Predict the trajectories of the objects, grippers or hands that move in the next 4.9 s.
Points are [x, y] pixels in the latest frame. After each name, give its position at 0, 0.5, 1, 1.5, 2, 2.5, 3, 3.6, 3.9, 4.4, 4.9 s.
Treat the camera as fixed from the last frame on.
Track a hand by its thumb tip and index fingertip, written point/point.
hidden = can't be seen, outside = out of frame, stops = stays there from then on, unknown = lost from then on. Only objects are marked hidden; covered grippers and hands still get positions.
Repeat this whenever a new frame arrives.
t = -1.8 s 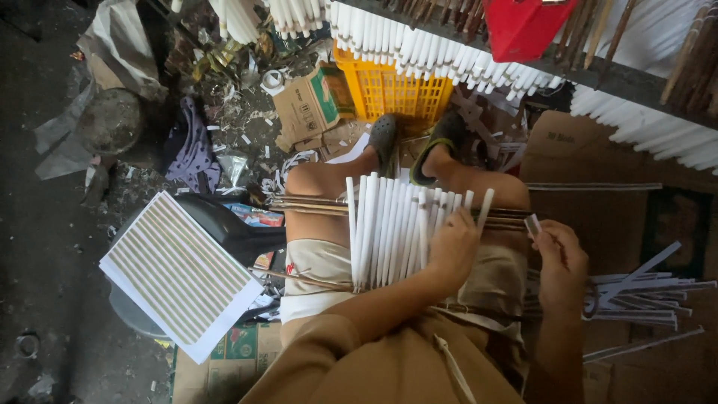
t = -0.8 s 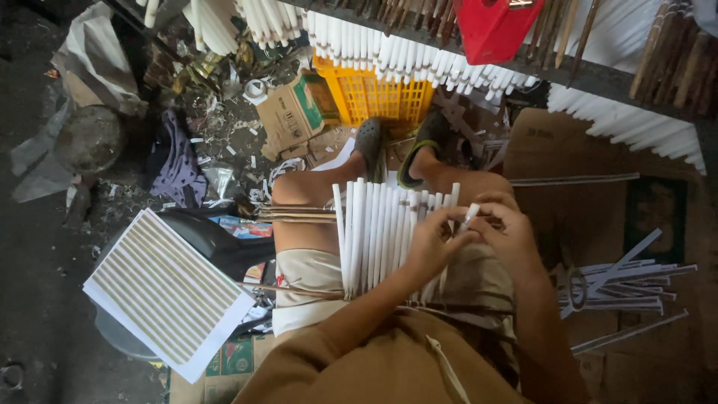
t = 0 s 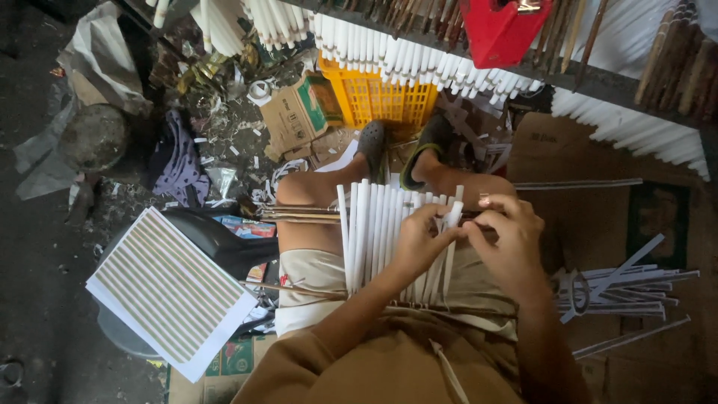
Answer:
white paper tube on stick: hidden hidden hidden hidden hidden hidden hidden [482, 215] [489, 218] [467, 223] [469, 241]
small paper label: hidden hidden hidden hidden hidden hidden [424, 209] [505, 213] [494, 213] [468, 221] hidden
left hand: [465, 229]/[448, 210] [459, 228]/[454, 213] [460, 231]/[455, 214] [466, 234]/[462, 214] [460, 241]/[459, 223] [398, 190]/[404, 173] [407, 195]/[428, 186] [472, 241]/[490, 194] [488, 230]/[488, 211] [478, 245]/[474, 226] [470, 225]/[477, 224]
right hand: [465, 224]/[478, 229] [464, 224]/[472, 228] [454, 221]/[470, 231] [464, 225]/[475, 226] [454, 223]/[465, 225] [427, 228]/[449, 170] [428, 226]/[436, 186] [513, 215]/[514, 210] [490, 214]/[493, 207] [482, 223]/[480, 218] [450, 233]/[456, 186]

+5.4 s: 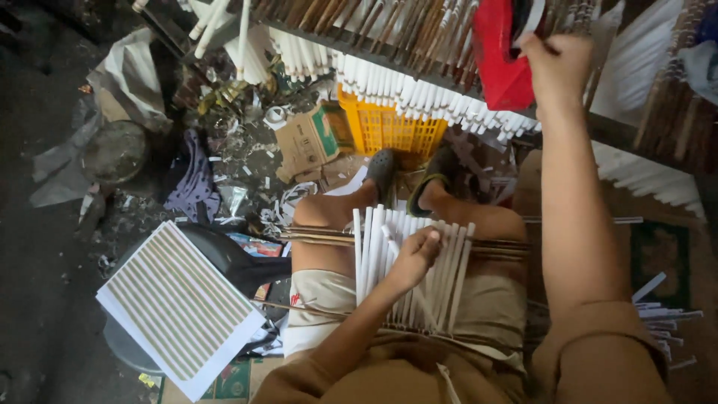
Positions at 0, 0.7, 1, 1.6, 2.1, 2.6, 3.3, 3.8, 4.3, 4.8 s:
white paper tube on stick: hidden hidden hidden hidden hidden [467, 237] [493, 249] [480, 249] [492, 271] [482, 272]
small paper label: hidden hidden hidden hidden [450, 238] [535, 247] [489, 243] [464, 247] hidden hidden
left hand: [435, 231]/[441, 248] [431, 238]/[441, 239] [431, 229]/[435, 234] [419, 227]/[437, 218] [430, 232]/[443, 219] [457, 252]/[463, 246] [483, 260]/[484, 240] [479, 267]/[471, 248] [473, 255]/[482, 245] [443, 229]/[455, 215]
right hand: [528, 32]/[531, 59] [530, 36]/[557, 0] [543, 77]/[605, 33] [414, 254]/[424, 262] [459, 243]/[464, 243] [535, 255]/[537, 259] [493, 244]/[499, 241] [474, 249]/[481, 251] [455, 263]/[483, 202] [445, 262]/[459, 215]

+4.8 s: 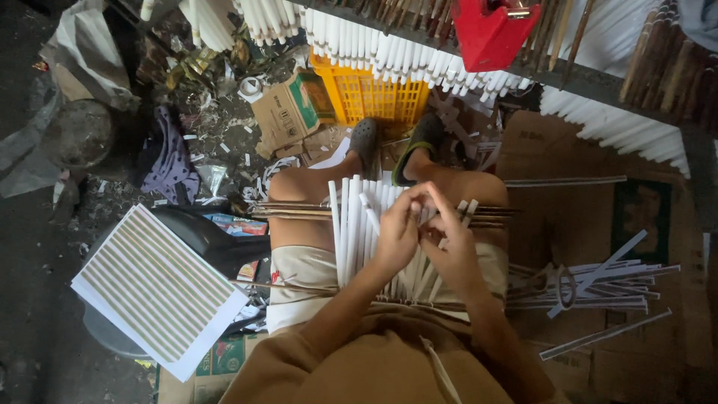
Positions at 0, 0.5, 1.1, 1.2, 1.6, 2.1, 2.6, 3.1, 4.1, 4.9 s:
white paper tube on stick: hidden hidden [441, 209] [450, 215] [450, 216] [446, 225] [446, 244] [437, 245] [437, 245] hidden
small paper label: hidden [480, 210] [468, 206] [469, 208] [462, 209] [451, 212] hidden hidden hidden hidden
left hand: [418, 199]/[431, 183] [421, 221]/[424, 215] [434, 230]/[438, 230] [443, 231]/[444, 217] [452, 228]/[453, 204] [458, 236]/[453, 217] [448, 233]/[461, 232] [415, 205]/[411, 225] [407, 203]/[411, 221] [376, 191]/[392, 181]
right hand: [421, 233]/[434, 183] [482, 210]/[476, 209] [479, 210]/[482, 206] [480, 211]/[483, 207] [470, 212]/[476, 207] [449, 223]/[454, 218] [432, 246]/[440, 200] outside/[520, 20] outside [396, 207]/[398, 216]

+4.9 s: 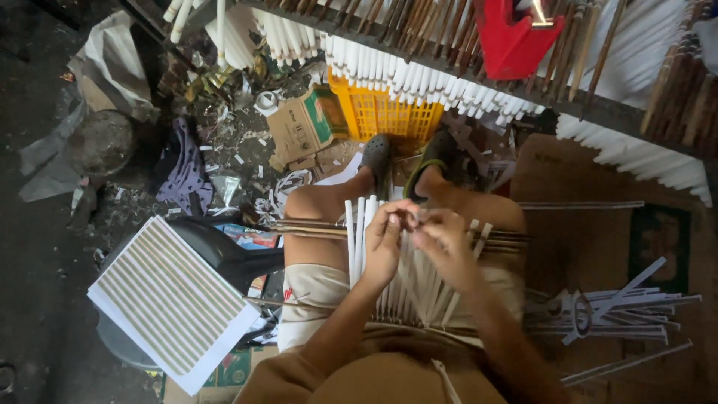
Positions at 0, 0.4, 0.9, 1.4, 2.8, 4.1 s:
small paper label: hidden [416, 223] [482, 221] [531, 231] [443, 226] [433, 230]
left hand: [395, 212]/[412, 202] [399, 217]/[416, 212] [411, 257]/[392, 239] [431, 258]/[432, 251] [441, 248]/[442, 227] [444, 252]/[435, 232]
right hand: [415, 229]/[417, 238] [408, 240]/[420, 251] [483, 231]/[481, 235] [529, 237]/[524, 233] [445, 226]/[449, 222] [432, 238]/[444, 235]

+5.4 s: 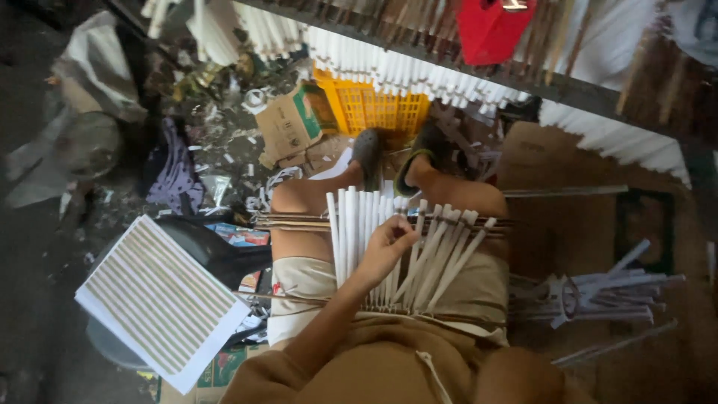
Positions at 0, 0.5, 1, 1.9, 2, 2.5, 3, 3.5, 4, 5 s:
small paper label: hidden hidden [418, 210] [438, 210] [434, 211] [416, 212] [397, 226] hidden hidden hidden
left hand: [418, 234]/[412, 234] [386, 206]/[403, 180] [388, 203]/[403, 187] [409, 243]/[406, 210] [410, 241]/[407, 207] [411, 235]/[410, 223] [405, 246]/[405, 229] [399, 239]/[397, 236] [414, 325]/[408, 319] [393, 284]/[410, 270]
right hand: [435, 302]/[445, 270] [421, 249]/[449, 194] [428, 215]/[431, 201] [444, 213]/[447, 208] [441, 214]/[445, 207] [411, 221]/[417, 214] [403, 228]/[404, 222] [453, 152]/[451, 142] outside [516, 23]/outside

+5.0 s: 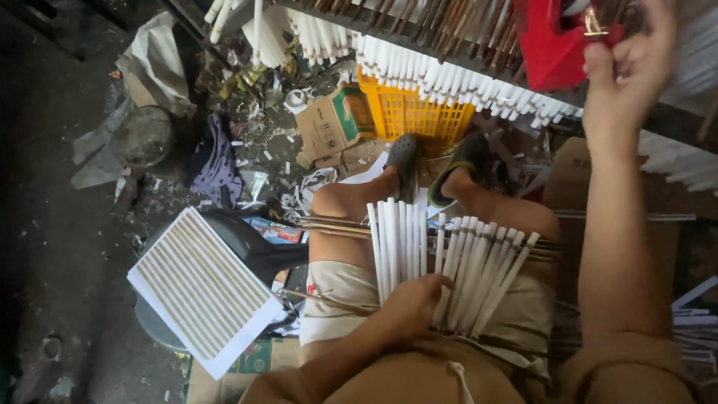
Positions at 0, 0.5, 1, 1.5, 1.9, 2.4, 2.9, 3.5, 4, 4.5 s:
white paper tube on stick: hidden hidden hidden [435, 226] [446, 230] [428, 248] [449, 264] [428, 281] hidden hidden
white paper tube on stick: hidden hidden hidden hidden hidden hidden hidden hidden [439, 225] [452, 237]
small paper label: hidden hidden [447, 221] [465, 223] [452, 221] [431, 228] hidden hidden hidden hidden
small paper label: hidden hidden hidden hidden hidden hidden hidden [432, 230] [472, 222] [458, 224]
left hand: [432, 299]/[451, 286] [404, 211]/[423, 187] [429, 224]/[440, 211] [441, 255]/[426, 223] [447, 250]/[443, 224] [445, 248]/[441, 229] [458, 251]/[462, 230] [415, 208]/[433, 197] [437, 256]/[439, 220] [452, 250]/[448, 228]
right hand: [598, 36]/outside [432, 252]/[431, 264] [455, 226]/[457, 222] [472, 227]/[478, 225] [453, 225]/[459, 217] [438, 232]/[450, 232] [427, 251]/[465, 178] [432, 239]/[442, 191] [481, 219]/[474, 215] [459, 231]/[458, 224]

